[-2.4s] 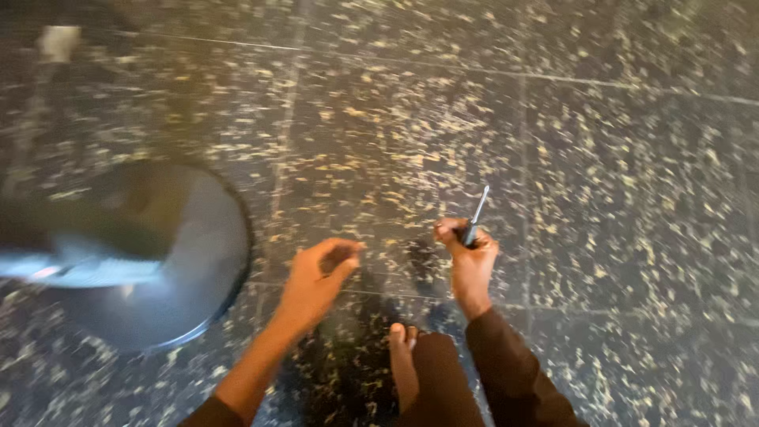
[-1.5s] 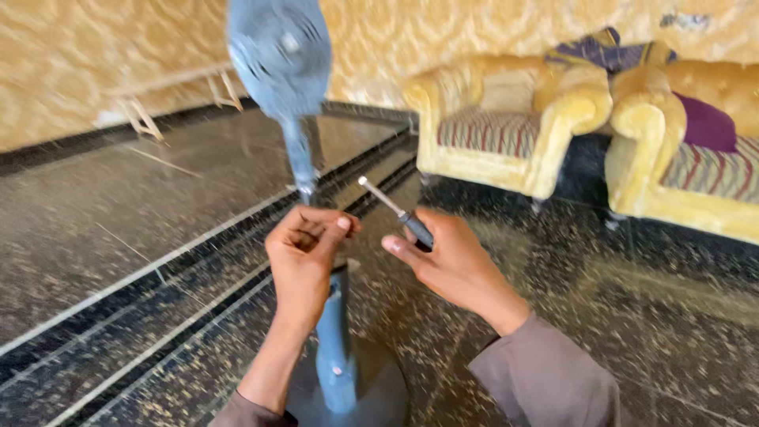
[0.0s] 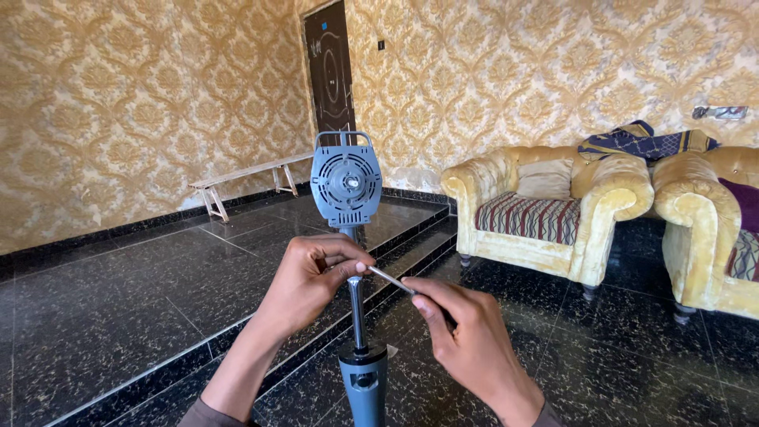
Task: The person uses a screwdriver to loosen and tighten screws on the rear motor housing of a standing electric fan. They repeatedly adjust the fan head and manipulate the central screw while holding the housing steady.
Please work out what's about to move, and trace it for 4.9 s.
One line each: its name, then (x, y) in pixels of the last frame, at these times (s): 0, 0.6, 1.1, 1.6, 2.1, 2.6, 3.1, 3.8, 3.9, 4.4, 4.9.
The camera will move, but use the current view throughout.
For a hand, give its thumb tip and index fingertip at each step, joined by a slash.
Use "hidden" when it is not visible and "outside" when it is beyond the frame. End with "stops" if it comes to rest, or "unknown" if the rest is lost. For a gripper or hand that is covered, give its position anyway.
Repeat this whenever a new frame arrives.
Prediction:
black-handled screwdriver: (409, 291) (404, 286) (441, 243) (421, 199) (406, 185) (400, 180) (388, 182) (380, 175) (378, 175) (372, 172) (374, 188)
blue standing fan without blades: (346, 184) (346, 184) (346, 184) (326, 173) (325, 173) (318, 167) (320, 170) (311, 173) (305, 172) (285, 179) (274, 170)
small silver screw: (369, 267) (368, 238) (407, 196) (374, 169) (362, 162) (355, 159) (355, 169) hidden hidden hidden hidden
left hand: (365, 267)/(373, 265) (378, 254)/(379, 220) (308, 114)/(330, 136) (329, 134)/(347, 157) (341, 147)/(348, 168) (337, 148)/(346, 162) (341, 149)/(346, 163) (314, 138)/(347, 163) (313, 141)/(348, 159) (318, 146)/(345, 160) (319, 159)/(346, 161)
right hand: (418, 304)/(408, 286) (412, 299)/(399, 284) (450, 253)/(438, 242) (426, 210)/(419, 200) (407, 188)/(406, 181) (405, 187)/(401, 181) (394, 187)/(391, 181) (384, 183)/(378, 179) (382, 179)/(374, 177) (374, 171)/(376, 169) (398, 205)/(385, 189)

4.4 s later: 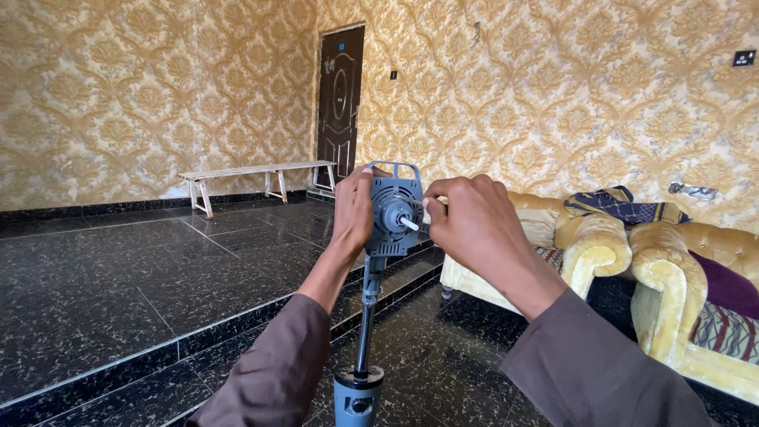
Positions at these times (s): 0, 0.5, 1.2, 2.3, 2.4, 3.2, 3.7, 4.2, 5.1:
black-handled screwdriver: (425, 204) (419, 218) (427, 223) (438, 227) (437, 228) (444, 220) (441, 221) (448, 217) (443, 215)
left hand: (364, 168)/(384, 184) (366, 181)/(387, 185) (372, 182)/(390, 192) (398, 211)/(394, 195) (397, 212)/(394, 197) (398, 210)/(397, 196) (401, 209)/(397, 191) (399, 208)/(396, 188) (388, 208)/(392, 176)
right hand: (428, 204)/(427, 201) (443, 238)/(429, 221) (443, 233)/(432, 228) (445, 232)/(434, 224) (448, 236)/(435, 228) (451, 232)/(436, 220) (451, 231)/(436, 220) (451, 228)/(441, 213) (442, 225)/(433, 202)

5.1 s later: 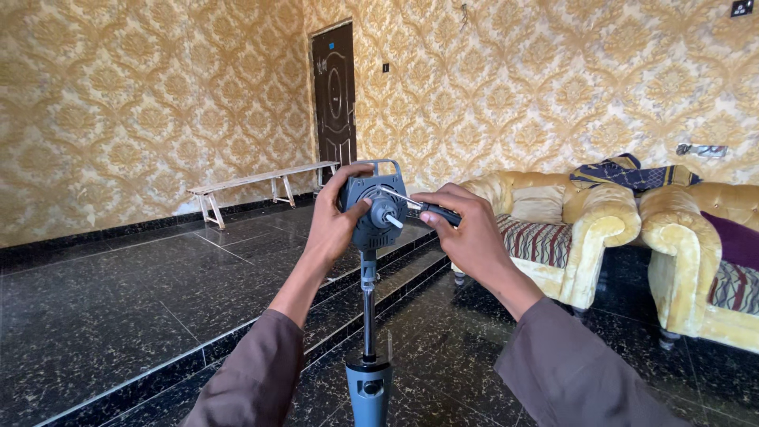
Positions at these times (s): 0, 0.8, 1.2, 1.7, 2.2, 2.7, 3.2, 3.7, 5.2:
black-handled screwdriver: (421, 206) (481, 395) outside outside outside outside (361, 367) (381, 317) (389, 324)
blue standing fan without blades: (376, 211) outside stops
small silver screw: hidden hidden hidden hidden hidden hidden (323, 339) (343, 283) (362, 290)
left hand: (370, 204)/(372, 172) (315, 407)/(316, 400) outside outside outside outside (322, 342)/(327, 338) (335, 281)/(344, 281) (355, 286)/(371, 287)
right hand: (421, 216)/(411, 194) (487, 404)/(479, 398) outside outside outside outside (360, 380)/(350, 358) (382, 331)/(370, 303) (388, 338)/(382, 297)

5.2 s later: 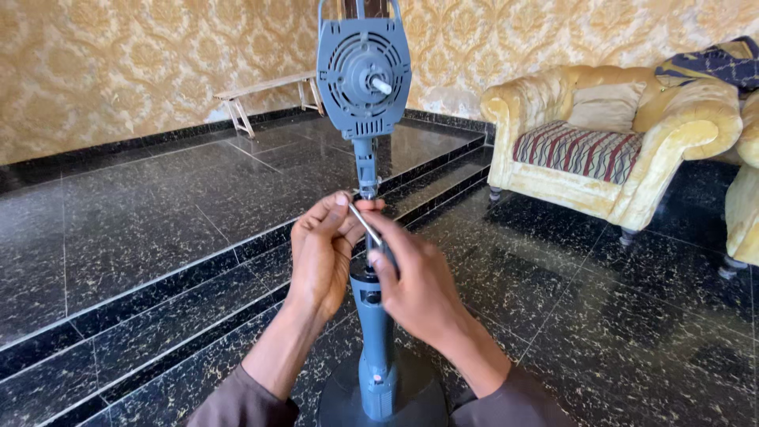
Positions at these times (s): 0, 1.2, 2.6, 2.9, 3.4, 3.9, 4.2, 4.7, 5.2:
black-handled screwdriver: (376, 238) (467, 162) (401, 74) (399, 75) (410, 55) (403, 58) (401, 57) (441, 73) (414, 56)
blue standing fan without blades: (364, 78) (364, 78) (374, 89) (375, 89) (380, 88) (381, 88) (383, 91) (383, 91) (387, 86)
small silver screw: (349, 202) (440, 110) hidden hidden (380, 48) (379, 50) (378, 51) (377, 53) (376, 46)
left hand: (340, 197)/(359, 198) (338, 84)/(303, 24) (371, 54)/(364, 39) (373, 52)/(364, 39) (357, 62)/(370, 32) (354, 59)/(366, 31) (362, 64)/(367, 32) (371, 65)/(370, 35) (380, 65)/(371, 27)
right hand: (375, 253)/(368, 209) (457, 176)/(451, 120) (420, 91)/(381, 72) (414, 92)/(379, 80) (449, 65)/(391, 50) (399, 76)/(384, 57) (411, 74)/(395, 66) (402, 66)/(395, 71) (434, 66)/(415, 51)

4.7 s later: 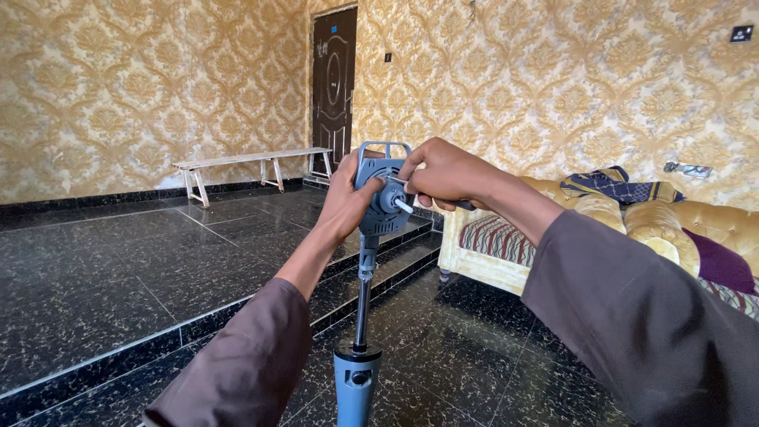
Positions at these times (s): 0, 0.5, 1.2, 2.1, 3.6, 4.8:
black-handled screwdriver: (436, 195) (419, 183) (411, 184) (405, 183) (406, 182) (413, 183)
left hand: (382, 182)/(381, 160) (390, 184)/(382, 155) (364, 129)/(384, 138) (363, 160)/(366, 170) (361, 159)/(362, 165) (359, 163)/(369, 170)
right hand: (409, 188)/(401, 189) (434, 192)/(419, 179) (426, 199)/(416, 191) (419, 200)/(412, 193) (417, 188)/(424, 190) (425, 195)/(412, 178)

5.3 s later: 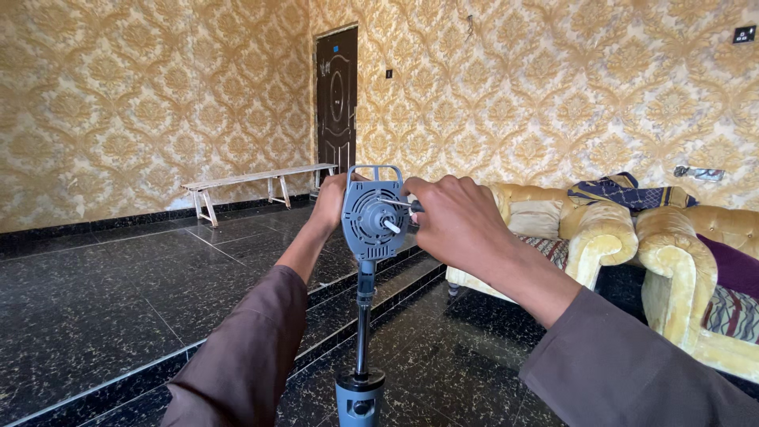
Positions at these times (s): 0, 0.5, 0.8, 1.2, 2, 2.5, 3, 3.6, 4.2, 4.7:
black-handled screwdriver: (409, 205) (408, 208) (405, 206) (402, 205) (406, 209) (409, 210) (409, 207) (415, 207) (420, 211) (439, 187)
right hand: (418, 222)/(408, 194) (428, 219)/(413, 208) (415, 219)/(413, 213) (449, 212)/(400, 199) (446, 225)/(402, 203) (411, 215)/(407, 213) (419, 215)/(409, 212) (441, 220)/(422, 210) (421, 221)/(413, 209) (424, 208)/(429, 199)

